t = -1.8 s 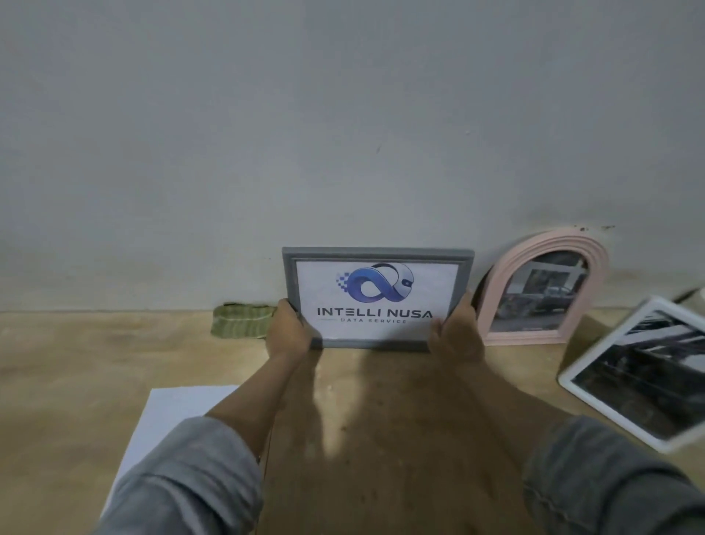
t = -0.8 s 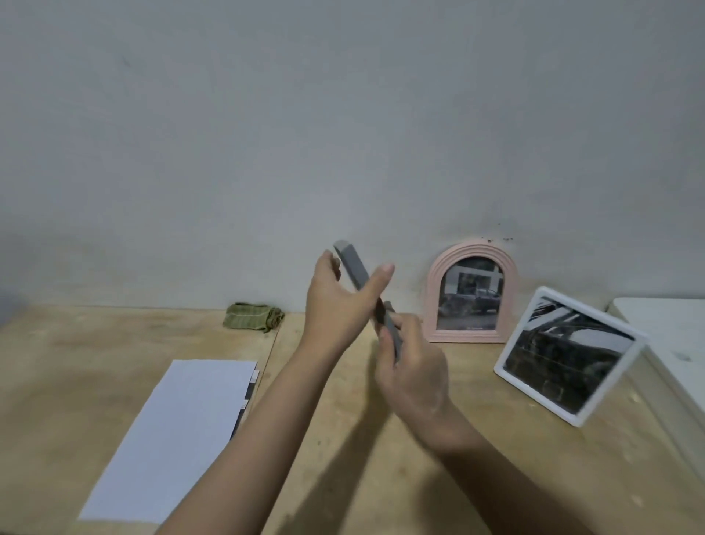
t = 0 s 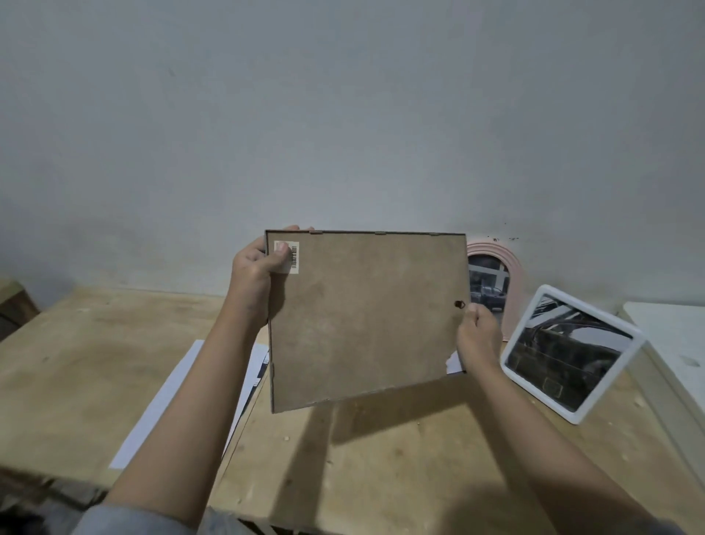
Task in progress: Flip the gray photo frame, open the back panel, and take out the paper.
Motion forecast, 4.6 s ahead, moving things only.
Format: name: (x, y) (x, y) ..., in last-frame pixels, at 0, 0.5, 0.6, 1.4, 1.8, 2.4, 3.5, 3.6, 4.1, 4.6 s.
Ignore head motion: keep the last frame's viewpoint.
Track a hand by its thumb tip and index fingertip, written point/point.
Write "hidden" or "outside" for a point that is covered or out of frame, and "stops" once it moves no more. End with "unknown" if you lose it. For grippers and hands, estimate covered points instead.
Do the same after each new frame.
gray photo frame: (367, 312) (394, 367) (391, 381) (390, 430) (386, 425) stops
brown back panel: (367, 312) (394, 367) (392, 381) (389, 428) (386, 424) stops
left hand: (294, 245)/(302, 234) (328, 371)/(318, 369) (333, 385)/(317, 378) (352, 442)/(316, 409) (405, 479)/(403, 438) (409, 480)/(450, 484) (432, 483)/(467, 483) (433, 485)/(470, 485) (425, 478)/(460, 475) (413, 489)/(468, 479)
right hand: (474, 308)/(461, 321) (494, 365)/(482, 378) (484, 385)/(476, 391) (450, 456)/(471, 429) (478, 475)/(487, 445) (484, 482)/(490, 450) stops

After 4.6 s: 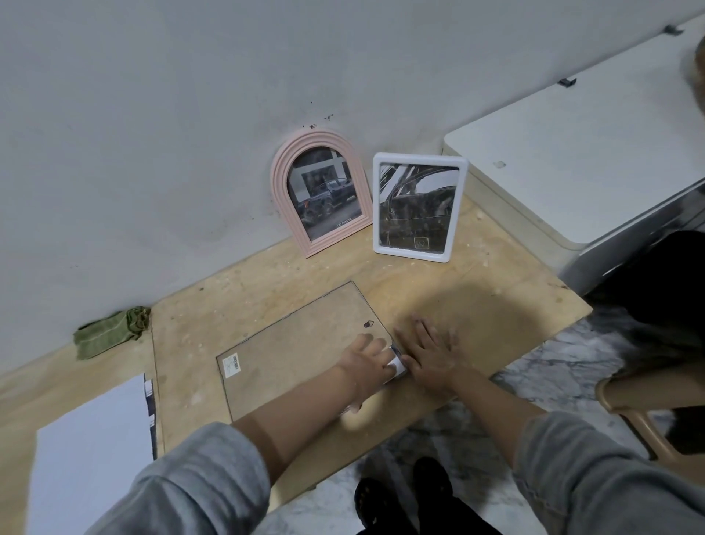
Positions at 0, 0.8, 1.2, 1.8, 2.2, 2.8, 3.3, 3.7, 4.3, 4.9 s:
gray photo frame: (307, 361) (307, 361) (309, 363) (299, 372) (283, 380) (274, 405) stops
brown back panel: (307, 361) (311, 368) (309, 363) (302, 367) (294, 370) (280, 356) (379, 343) (470, 333) (459, 323) (478, 311)
left hand: (354, 401)/(391, 359) (347, 410)/(316, 352) (283, 424)/(243, 426) (288, 451)/(214, 415) (274, 459)/(200, 422) (223, 429)/(185, 418) (327, 396)/(305, 398) (443, 370)/(418, 372) (464, 373)/(408, 351) (295, 404)/(278, 402)
right hand: (402, 352)/(397, 323) (400, 352)/(403, 332) (379, 342)/(384, 336) (365, 343)/(374, 335) (354, 349)/(362, 344) (357, 348)/(353, 344) (437, 344)/(457, 312) (536, 339)/(549, 313) (511, 340)/(523, 303) (362, 350)/(356, 322)

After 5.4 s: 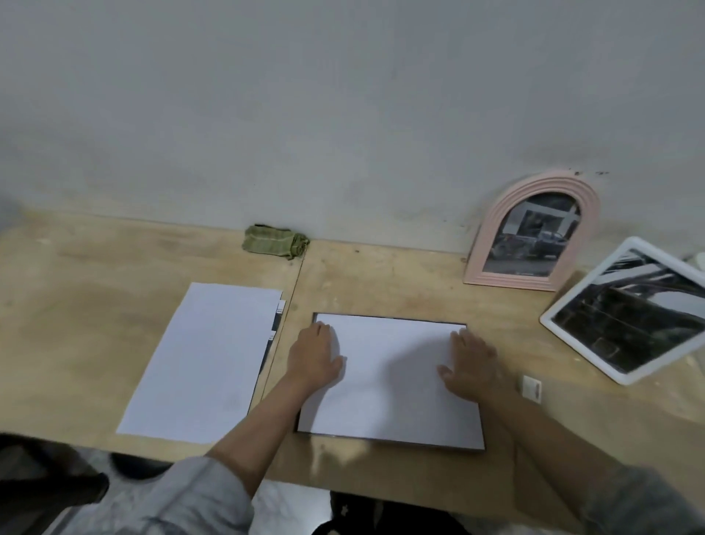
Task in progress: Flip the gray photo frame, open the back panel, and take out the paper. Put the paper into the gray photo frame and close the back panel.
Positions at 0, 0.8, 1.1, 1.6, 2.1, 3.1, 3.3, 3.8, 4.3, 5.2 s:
white paper with Intelli Nusa logo: (390, 378) (390, 373) (393, 372) (385, 351) (263, 368) (89, 350) (95, 352) (98, 346) stops
white paper sheet: (206, 359) (206, 359) (206, 359) (206, 359) (206, 359) (206, 359) (206, 359) (206, 359) (215, 363) (227, 360)
left hand: (343, 354)/(327, 331) (345, 355)/(321, 315) (331, 345)/(319, 348) (300, 349)/(295, 364) (180, 414)/(162, 431) (61, 396)/(35, 384) (66, 398)/(31, 383) (68, 393)/(41, 383) (146, 400)/(117, 413) (156, 408)/(146, 399)
right hand: (438, 362)/(454, 331) (436, 364)/(451, 328) (445, 366)/(475, 330) (456, 329)/(465, 323) (329, 298)/(325, 291) (121, 293)/(136, 276) (118, 310)/(131, 279) (128, 309)/(137, 282) (224, 310)/(233, 283) (247, 327)/(253, 297)

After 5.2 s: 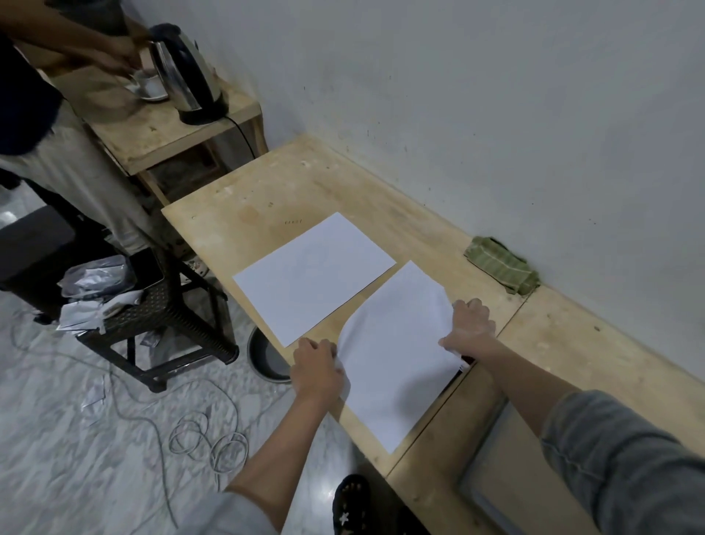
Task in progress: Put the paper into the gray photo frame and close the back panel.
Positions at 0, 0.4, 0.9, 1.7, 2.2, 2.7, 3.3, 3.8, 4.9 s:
white paper sheet: (399, 353) (396, 359) (436, 335) (595, 523) (584, 514) (586, 511) (581, 508) (574, 506) (546, 471)
left hand: (337, 363)/(331, 348) (335, 365)/(330, 333) (361, 345)/(347, 350) (509, 451)/(504, 439) (494, 450)/(495, 455) (488, 500)/(517, 430) (503, 490)/(530, 402) (486, 476)/(529, 386) outside
right hand: (439, 340)/(456, 312) (441, 322)/(455, 298) (544, 330)/(543, 350) outside outside outside outside outside/(694, 532) outside

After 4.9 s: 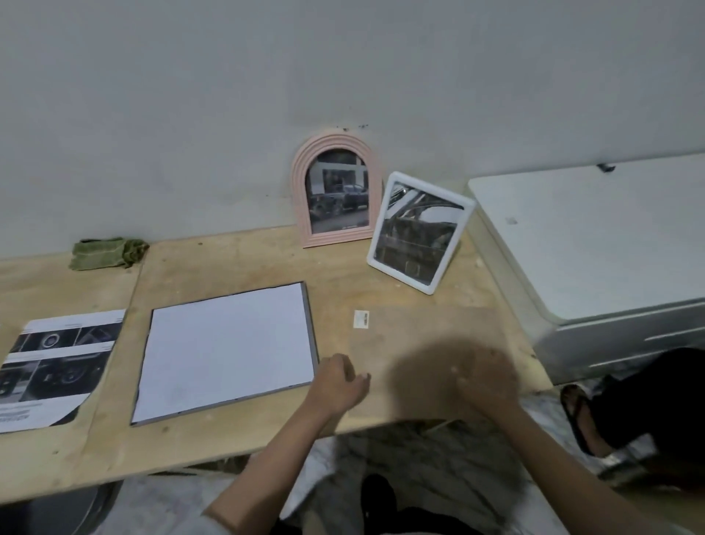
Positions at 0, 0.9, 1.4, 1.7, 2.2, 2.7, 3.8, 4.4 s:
brown back panel: (424, 362) (432, 371) (333, 357) (253, 353) (231, 342) stops
left hand: (371, 373)/(353, 378) (360, 372)/(350, 362) (254, 361)/(251, 366) (177, 370)/(176, 374) (161, 364)/(156, 362) (165, 372)/(157, 361) (181, 407)/(159, 341) (209, 402)/(194, 329)
right hand: (454, 367)/(477, 350) (497, 359)/(515, 368) (389, 342)/(408, 335) (305, 341)/(326, 329) (266, 341)/(296, 323) (275, 348)/(305, 319) (282, 383)/(288, 312) (252, 387)/(265, 310)

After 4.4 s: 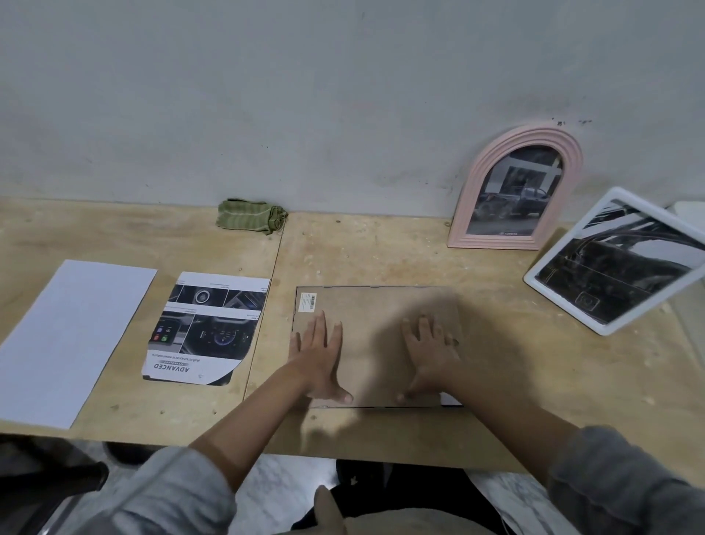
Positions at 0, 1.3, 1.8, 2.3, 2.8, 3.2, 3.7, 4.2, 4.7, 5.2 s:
gray photo frame: (376, 345) (376, 345) (376, 345) (376, 345) (376, 345) (376, 345) (376, 345) (376, 347) (393, 330) (445, 329)
brown back panel: (376, 345) (378, 346) (377, 344) (373, 342) (381, 344) (379, 344) (379, 344) (376, 347) (394, 330) (455, 339)
left hand: (352, 401)/(337, 318) (357, 365)/(317, 290) (414, 385)/(383, 300) (431, 388)/(413, 302) (429, 388)/(411, 308) (433, 390)/(412, 313) (347, 368)/(300, 333) (297, 350)/(299, 351) (338, 309)/(328, 297) (383, 286)/(385, 277)
right hand: (395, 396)/(409, 313) (416, 366)/(426, 290) (437, 359)/(441, 288) (448, 342)/(439, 290) (455, 345)/(451, 334) (464, 343)/(451, 335) (458, 367)/(454, 329) (443, 349)/(451, 329) (381, 288)/(395, 294) (409, 229)/(401, 226)

